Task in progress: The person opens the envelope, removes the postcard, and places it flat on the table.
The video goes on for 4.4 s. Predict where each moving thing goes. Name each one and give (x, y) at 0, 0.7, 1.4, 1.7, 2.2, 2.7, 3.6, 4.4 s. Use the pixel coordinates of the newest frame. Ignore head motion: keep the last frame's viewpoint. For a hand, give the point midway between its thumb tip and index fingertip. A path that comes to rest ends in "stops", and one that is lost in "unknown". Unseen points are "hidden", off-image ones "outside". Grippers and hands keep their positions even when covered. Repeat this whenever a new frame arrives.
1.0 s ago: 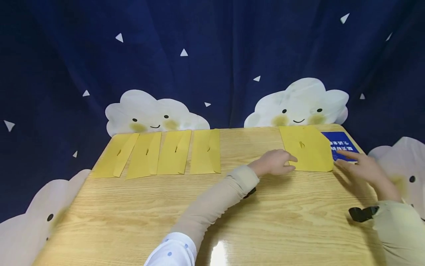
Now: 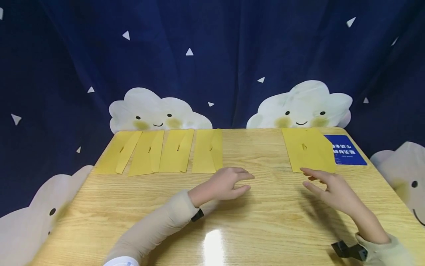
yellow envelope: (208, 151) (208, 151) (208, 151) (208, 151) (208, 151) (207, 150) (210, 152) (215, 157)
left hand: (254, 182) (222, 183) (201, 160) (200, 156) (200, 152) (202, 154) (205, 158) (209, 163)
right hand: (303, 176) (278, 180) (247, 165) (238, 157) (228, 153) (220, 155) (222, 159) unknown

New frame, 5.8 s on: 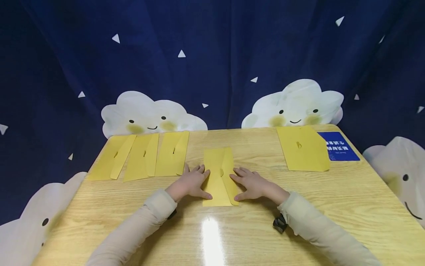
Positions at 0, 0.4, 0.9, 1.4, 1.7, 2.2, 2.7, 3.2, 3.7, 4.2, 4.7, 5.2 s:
yellow envelope: (220, 176) (222, 182) (225, 189) (228, 196) (230, 201) (232, 205) (231, 205) (232, 205) (232, 206) (232, 205) (228, 202) (231, 203)
left hand: (213, 183) (215, 190) (218, 198) (221, 205) (223, 210) (224, 215) (224, 215) (233, 195) (237, 199) (237, 201) (234, 197) (236, 197)

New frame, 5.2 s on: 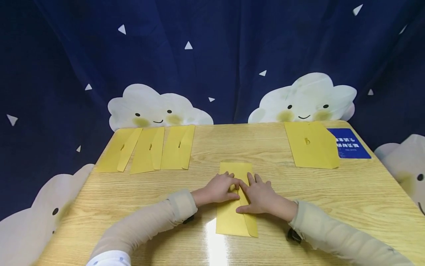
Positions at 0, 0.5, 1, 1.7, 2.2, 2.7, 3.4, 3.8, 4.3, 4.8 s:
red postcard with white lettering: hidden (238, 194) (238, 194) (249, 189) stops
left hand: (241, 193) (240, 194) (240, 194) (239, 194) (240, 194) (242, 194) (243, 182) (248, 182) (248, 182) (251, 187)
right hand: (239, 195) (243, 192) (247, 191) (256, 190) (263, 192) stops

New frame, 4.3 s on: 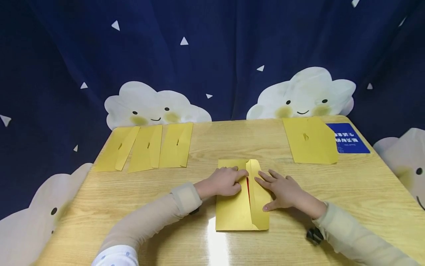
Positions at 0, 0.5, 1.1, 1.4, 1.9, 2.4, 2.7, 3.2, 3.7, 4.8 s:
red postcard with white lettering: (248, 186) (248, 186) (250, 198) (252, 199) (253, 198) (255, 195) (255, 194) (258, 194) (258, 195) (261, 199)

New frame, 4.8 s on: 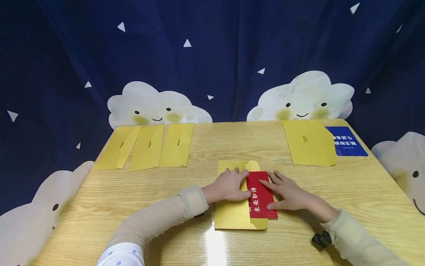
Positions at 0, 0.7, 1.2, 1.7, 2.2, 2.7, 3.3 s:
red postcard with white lettering: (260, 194) (264, 193) (271, 192) (279, 184) (281, 182) (287, 179) (297, 183)
left hand: (250, 186) (251, 185) (250, 187) (251, 188) (245, 185) (233, 198) unknown
right hand: (266, 194) (271, 191) (281, 189) (288, 180) (292, 179) (296, 176) (307, 181)

